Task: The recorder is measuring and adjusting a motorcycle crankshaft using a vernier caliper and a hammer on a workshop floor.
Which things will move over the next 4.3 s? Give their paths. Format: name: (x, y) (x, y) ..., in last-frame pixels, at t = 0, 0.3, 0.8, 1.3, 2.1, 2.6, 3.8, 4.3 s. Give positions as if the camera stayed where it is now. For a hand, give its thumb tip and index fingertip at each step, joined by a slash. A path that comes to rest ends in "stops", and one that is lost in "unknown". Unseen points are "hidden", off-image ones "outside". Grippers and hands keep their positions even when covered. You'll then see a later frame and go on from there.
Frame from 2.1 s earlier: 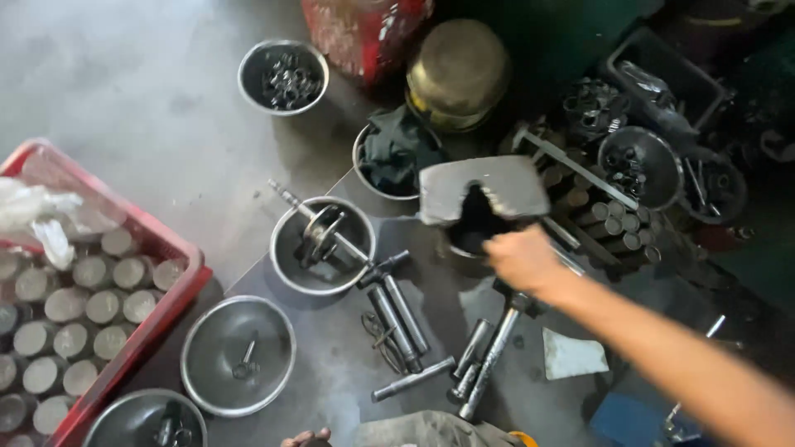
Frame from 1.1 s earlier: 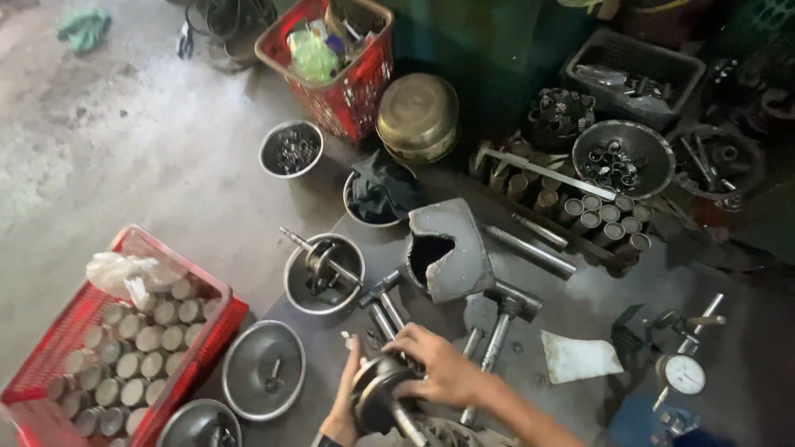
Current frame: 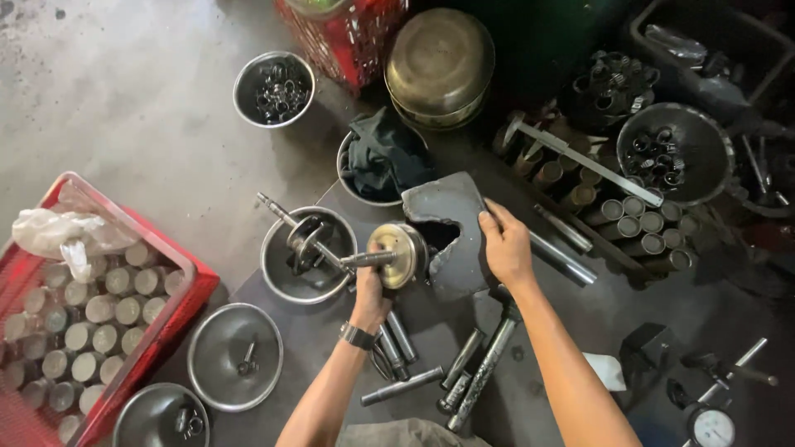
steel motorcycle crankshaft: (396, 256) (398, 248) (426, 239) (424, 248) (426, 244) (429, 249) (419, 245) (434, 257)
short steel punch: (462, 358) (462, 358) (462, 358) (471, 363) (433, 218) (438, 218) hidden (448, 216)
metal-handled hammer: (493, 348) (493, 348) (493, 348) (493, 348) (493, 348) (554, 335) (514, 251) (528, 348)
left hand: (373, 245)/(389, 240) (384, 235)/(394, 234) (410, 254)/(399, 210) (422, 252)/(426, 219) (447, 239)/(444, 220) (447, 242)/(444, 224) (450, 252)/(448, 233) (455, 246)/(442, 232)
right hand: (482, 213)/(482, 199) (482, 211)/(485, 198) (519, 217)/(515, 209) (493, 369)/(489, 351) (502, 303)/(519, 306) (535, 342)/(538, 356) (531, 282)/(536, 296) (515, 363)/(531, 358)

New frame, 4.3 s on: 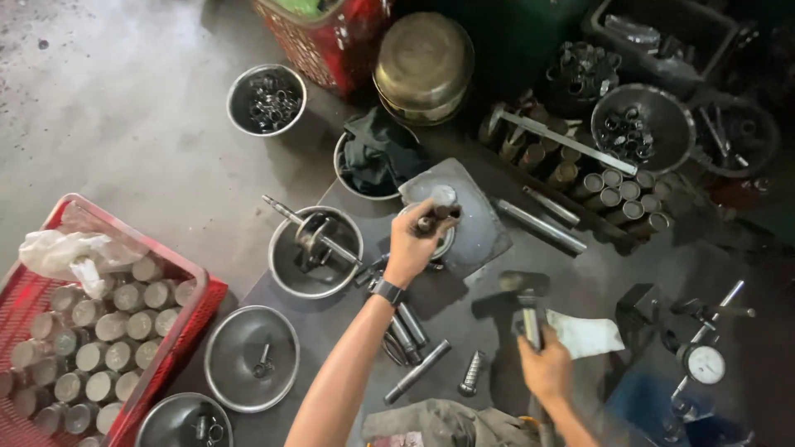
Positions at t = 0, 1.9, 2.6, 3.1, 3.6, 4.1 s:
steel motorcycle crankshaft: (435, 236) hidden (350, 384) (367, 415) (370, 411) (374, 410)
short steel punch: (442, 200) (470, 324) stops
metal-handled hammer: (529, 318) (501, 304) stops
vernier caliper: (562, 140) (550, 141) (527, 195) (491, 284) (428, 351) (437, 348)
right hand: (518, 334)/(532, 328) (585, 166)/(590, 152) unknown

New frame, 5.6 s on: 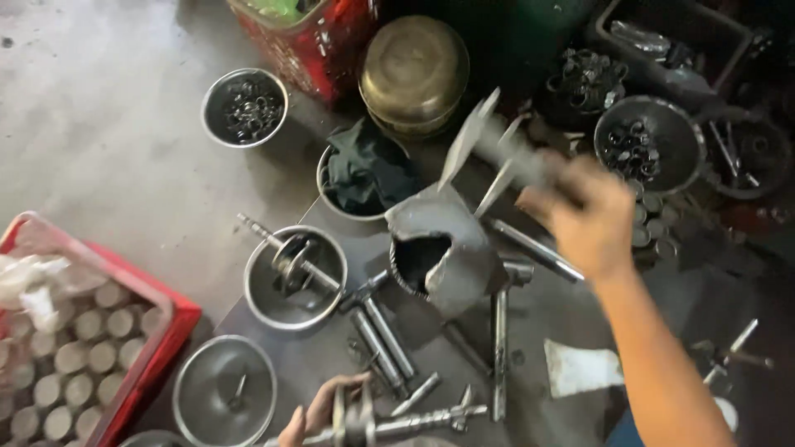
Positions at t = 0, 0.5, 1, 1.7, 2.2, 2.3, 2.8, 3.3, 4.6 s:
steel motorcycle crankshaft: (354, 422) (319, 414) (320, 335) (408, 257) (416, 244) (415, 246) (415, 252) (420, 255) (405, 259)
short steel punch: (467, 348) (467, 348) (467, 348) (467, 348) (455, 323) (480, 346) (429, 236) (425, 230) (413, 241)
metal-handled hammer: (502, 325) (502, 325) (502, 325) (502, 325) (502, 325) (502, 325) (502, 325) (517, 307) (516, 259)
vernier caliper: (522, 161) (535, 127) (551, 157) stops
left hand: (292, 400)/(347, 376) (274, 418)/(309, 372) (277, 346)/(295, 307) (407, 242)/(374, 211) (420, 258)/(404, 208) (418, 254)/(413, 212) (439, 251)/(440, 228) (440, 244)/(433, 224) (443, 243)/(435, 226)
right hand: (520, 201)/(532, 180) (544, 147)/(550, 136) (492, 226)/(490, 218) (498, 235)/(495, 218) (453, 329)/(464, 317) (470, 344)/(476, 328) (456, 252)/(461, 211) (504, 304)/(512, 297) (530, 273)/(543, 286)

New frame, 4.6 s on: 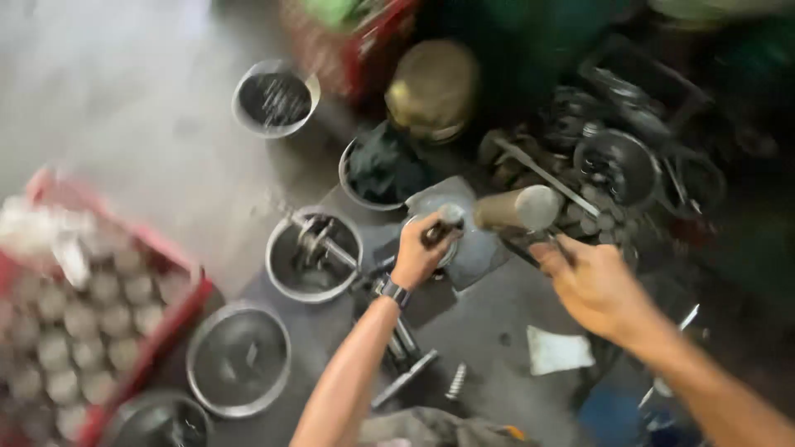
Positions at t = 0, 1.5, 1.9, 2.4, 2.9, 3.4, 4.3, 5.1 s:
steel motorcycle crankshaft: (435, 238) (378, 254) (318, 321) (345, 348) (312, 361) (379, 372) (410, 409) (414, 406)
short steel punch: (451, 217) (481, 327) (465, 333) (472, 353) stops
metal-handled hammer: (534, 236) (508, 306) stops
vernier caliper: (544, 174) (544, 174) (544, 174) (544, 174) (544, 174) (534, 177) (490, 352) (480, 342)
left hand: (469, 226)/(463, 211) (352, 245)/(362, 239) (262, 319)/(300, 295) (267, 353)/(324, 302) (286, 380)/(313, 359) (337, 364)/(366, 330) (348, 385)/(389, 346) (339, 381)/(390, 341)
right hand: (546, 246)/(553, 262) (486, 340)/(490, 323) (476, 335)/(479, 314) (410, 444)/(403, 408) (638, 206)/(639, 204) (561, 210)/(580, 188) (527, 374)/(518, 322) (478, 375)/(501, 351)

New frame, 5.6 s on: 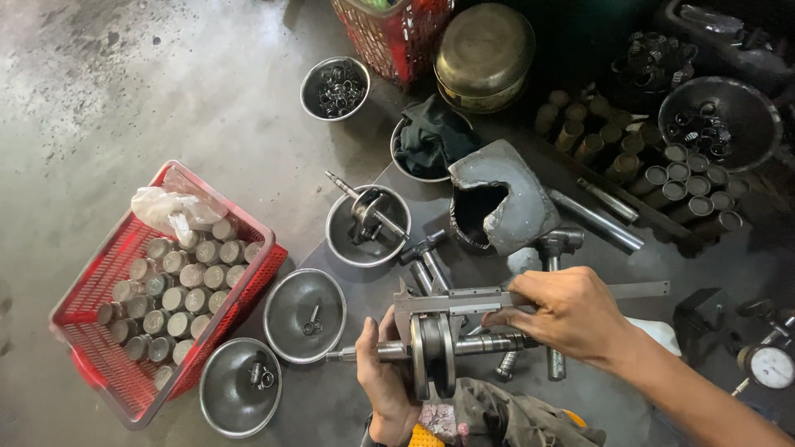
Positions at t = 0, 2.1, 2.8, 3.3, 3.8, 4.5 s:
steel motorcycle crankshaft: (432, 353) (322, 311) (334, 425) hidden hidden (513, 198)
steel cylinder stand with notched plate: (499, 200) (499, 200) (522, 223) (506, 201) (501, 218) (507, 223)
vernier caliper: (503, 299) hidden (628, 150) stops
left hand: (364, 321)/(413, 297) (272, 310)/(301, 281) (289, 400)/(327, 382) unknown
right hand: (491, 326)/(525, 309) (513, 167)/(512, 164) (458, 239)/(474, 233) (559, 168)/(535, 171) (539, 244)/(522, 231) (525, 334)/(536, 323)

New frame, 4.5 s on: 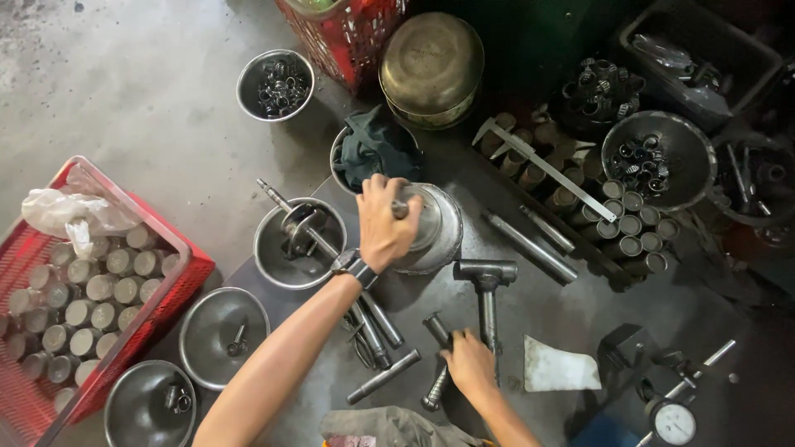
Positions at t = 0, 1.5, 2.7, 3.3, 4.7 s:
steel motorcycle crankshaft: (417, 219) (419, 225) (418, 226) (402, 235) (383, 228)
short steel punch: (440, 333) (427, 186) (442, 200) (366, 166) (413, 345)
metal-handled hammer: (487, 307) (566, 329) (693, 324) (523, 305) (482, 312)
vernier caliper: (545, 168) (545, 168) (545, 168) (545, 168) (607, 174)
left hand: (417, 201)/(404, 186) (447, 211)/(444, 193) (450, 221)/(446, 204) (422, 217)/(422, 202) (381, 214)/(368, 190)
right hand: (442, 349)/(455, 337) (596, 337)/(555, 336) (579, 219)/(576, 207) (512, 298)/(519, 311) (591, 236)/(601, 215)

